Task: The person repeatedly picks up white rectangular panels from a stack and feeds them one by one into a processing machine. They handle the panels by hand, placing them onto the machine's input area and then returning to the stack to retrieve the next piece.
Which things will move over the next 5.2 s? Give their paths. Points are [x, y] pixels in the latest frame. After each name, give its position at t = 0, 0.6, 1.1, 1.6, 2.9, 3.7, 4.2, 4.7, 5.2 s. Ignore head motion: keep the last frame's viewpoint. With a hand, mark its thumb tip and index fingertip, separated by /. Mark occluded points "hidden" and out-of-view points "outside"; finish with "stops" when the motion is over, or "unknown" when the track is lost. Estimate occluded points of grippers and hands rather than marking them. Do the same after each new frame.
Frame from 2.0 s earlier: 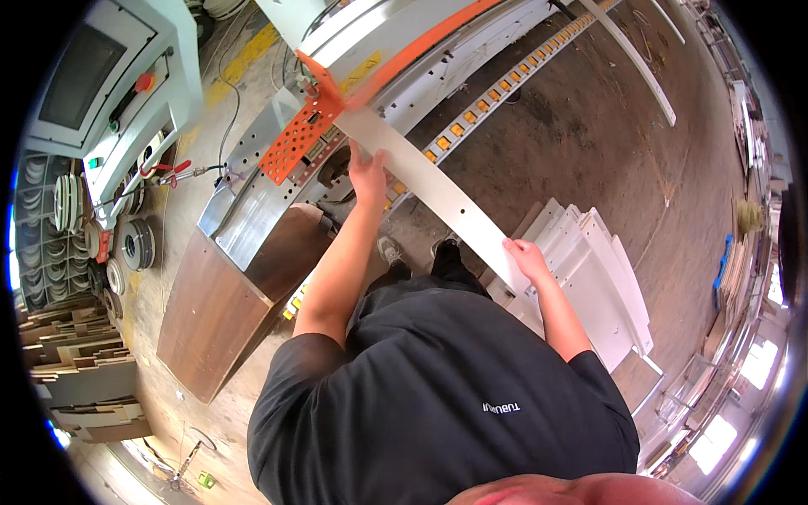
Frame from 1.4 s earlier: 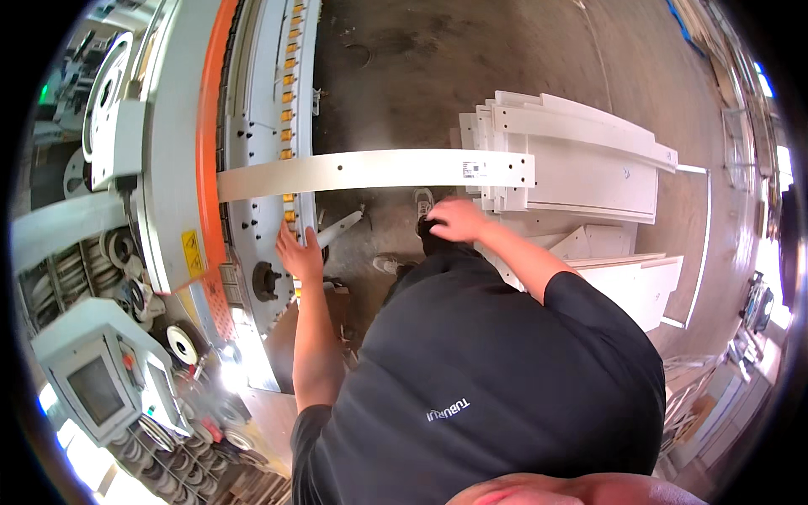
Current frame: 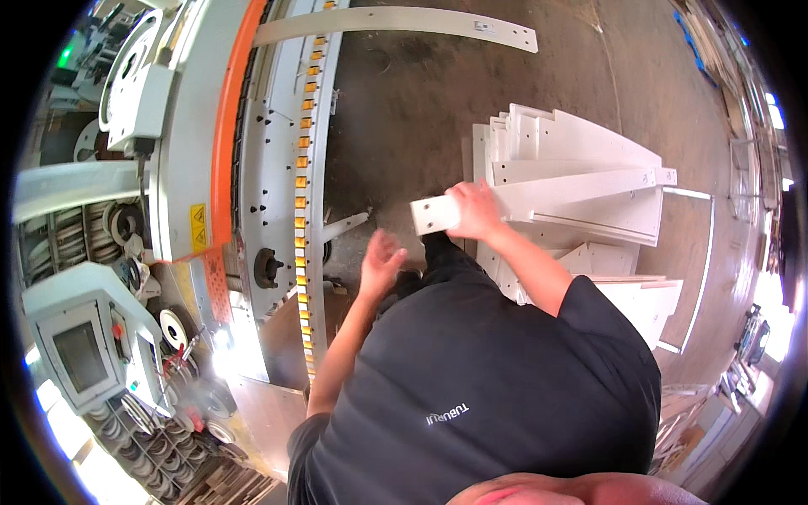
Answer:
long narrow white panel: [550, 193] [382, 271] [318, 304] [293, 320] [214, 126] stops
long narrow white panel: [574, 168] [574, 168] [574, 168] [574, 168] [574, 168] [546, 189] [408, 245] [375, 247] [359, 255]
left hand: [398, 249]/[383, 230] [279, 290]/[292, 282] [282, 276]/[269, 275] [276, 280]/[260, 279] [318, 216]/[291, 204] [368, 244]/[348, 221] [292, 291]/[299, 287] [276, 282]/[278, 279] [278, 279]/[260, 281]
right hand: [453, 227]/[452, 195] [472, 217]/[490, 211] [432, 257]/[455, 254] [407, 264]/[427, 263] [463, 212]/[465, 193] [457, 221]/[453, 191] [438, 232]/[452, 217] [456, 232]/[478, 229] [428, 264]/[448, 264]

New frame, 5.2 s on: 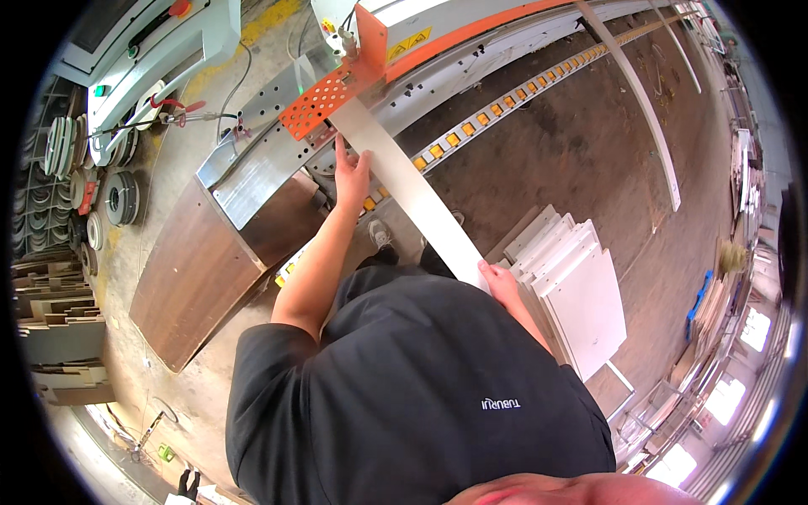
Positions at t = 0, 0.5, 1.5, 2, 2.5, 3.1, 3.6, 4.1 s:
long narrow white panel: [423, 206] [439, 190] [691, 100] stops
wide white notched panel: [586, 307] [586, 307] [586, 307] [586, 307] [581, 316] [586, 309] [557, 271] [479, 253]
left hand: [369, 154]/[340, 138] [385, 138]/[357, 122] [442, 166]/[449, 137] [429, 162]/[444, 132] [422, 149]/[432, 119] [537, 254]/[530, 257] [481, 207]/[474, 213] [340, 251]/[348, 259]
right hand: [483, 263]/[485, 276] [497, 250]/[497, 262] [509, 267]/[507, 268] [535, 297]/[524, 299] [530, 313]/[519, 305] [521, 289]/[509, 274] [520, 316]/[510, 306] [502, 297]/[488, 289]

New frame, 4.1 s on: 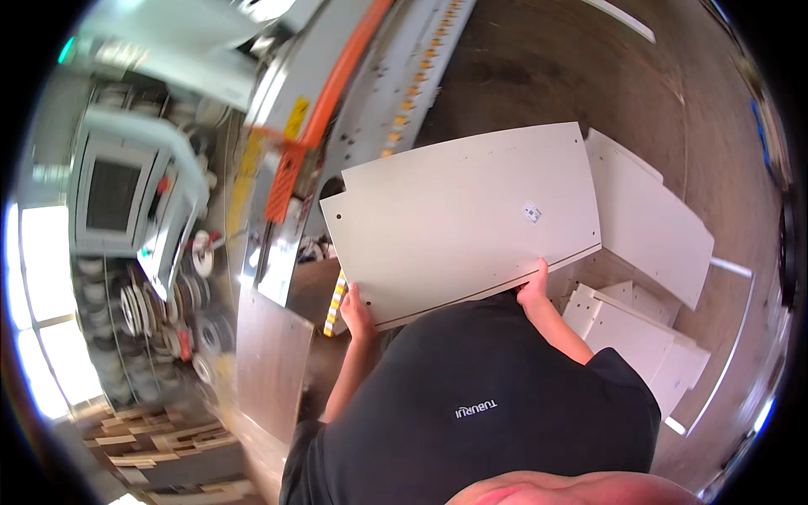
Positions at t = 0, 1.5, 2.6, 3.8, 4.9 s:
wide white notched panel: [465, 225] [301, 296] [366, 112] stops
left hand: [351, 284]/[366, 289] [324, 376]/[336, 374] [347, 323]/[348, 325] [361, 312]/[362, 309] [248, 256]/[243, 250]
right hand: [540, 256]/[525, 255] [384, 257]/[395, 268] [495, 266]/[493, 272] [473, 401]/[478, 400] [515, 410]/[536, 406]

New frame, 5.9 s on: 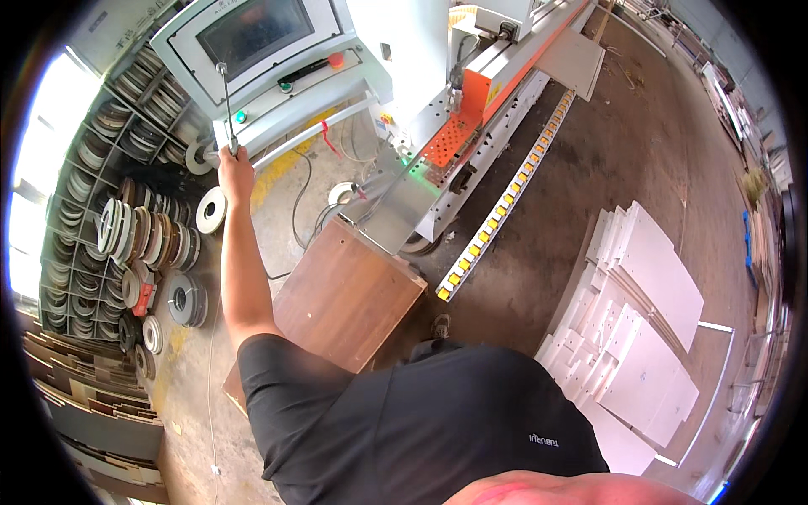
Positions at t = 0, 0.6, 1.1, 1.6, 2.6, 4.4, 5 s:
air blow gun with long nozzle: [231, 133] [362, 158] [510, 358] [516, 358] [474, 437] [591, 445] [495, 482]
left hand: [241, 145]/[232, 149] [356, 187]/[354, 196] [491, 361]/[483, 349] [501, 365]/[493, 363] [455, 425]/[448, 413] [576, 429]/[567, 429] [484, 460]/[488, 440]
right hand: [544, 385]/[548, 382] [531, 394]/[532, 396] [508, 419]/[510, 419] [474, 450]/[472, 451] [443, 464]/[441, 462] [421, 466]/[421, 463] [402, 471]/[401, 467]

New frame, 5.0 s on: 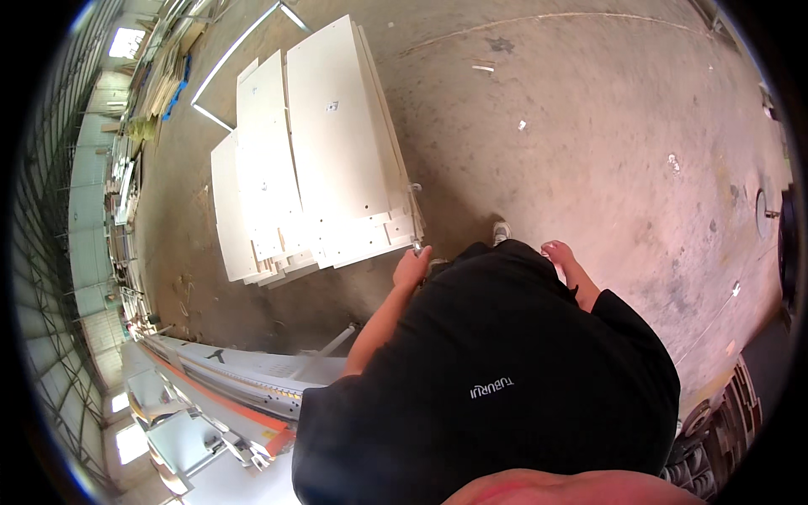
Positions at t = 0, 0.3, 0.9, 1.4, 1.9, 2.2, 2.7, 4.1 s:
air blow gun with long nozzle: [417, 242] [421, 250] [357, 275] [391, 322] [417, 354] [410, 370] [400, 375] outside
left hand: [430, 245]/[418, 255] [433, 250]/[423, 262] [373, 267]/[383, 276] [431, 345]/[437, 356] [430, 342]/[439, 351] [419, 354]/[433, 353] [414, 358]/[431, 357] [360, 491]/[363, 492]
right hand: [543, 249]/[542, 249] [542, 263]/[541, 259] [530, 222]/[530, 220] [510, 248]/[512, 247] [507, 264]/[511, 260] [505, 250]/[510, 248] [435, 240]/[442, 238] [386, 265]/[392, 249]

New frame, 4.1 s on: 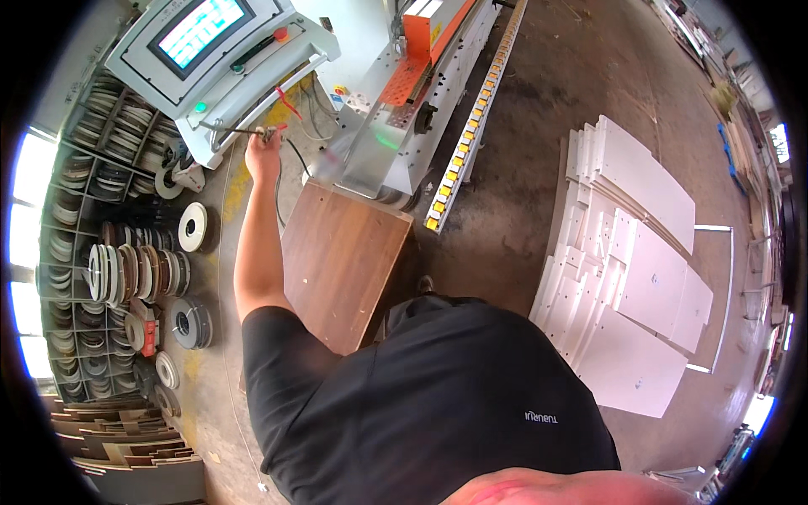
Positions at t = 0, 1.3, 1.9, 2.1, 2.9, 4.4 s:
air blow gun with long nozzle: [255, 133] [250, 143] [238, 153] [238, 160] stops
left hand: [279, 133]/[274, 132] [243, 132]/[239, 132] [230, 145]/[227, 145] [232, 145]/[232, 145] [426, 226]/[426, 210] [435, 209]/[417, 208]
right hand: [531, 350]/[534, 357] [530, 327]/[527, 337] [531, 326]/[528, 335] [528, 334]/[525, 343] [543, 328]/[537, 334] [569, 332]/[577, 339]

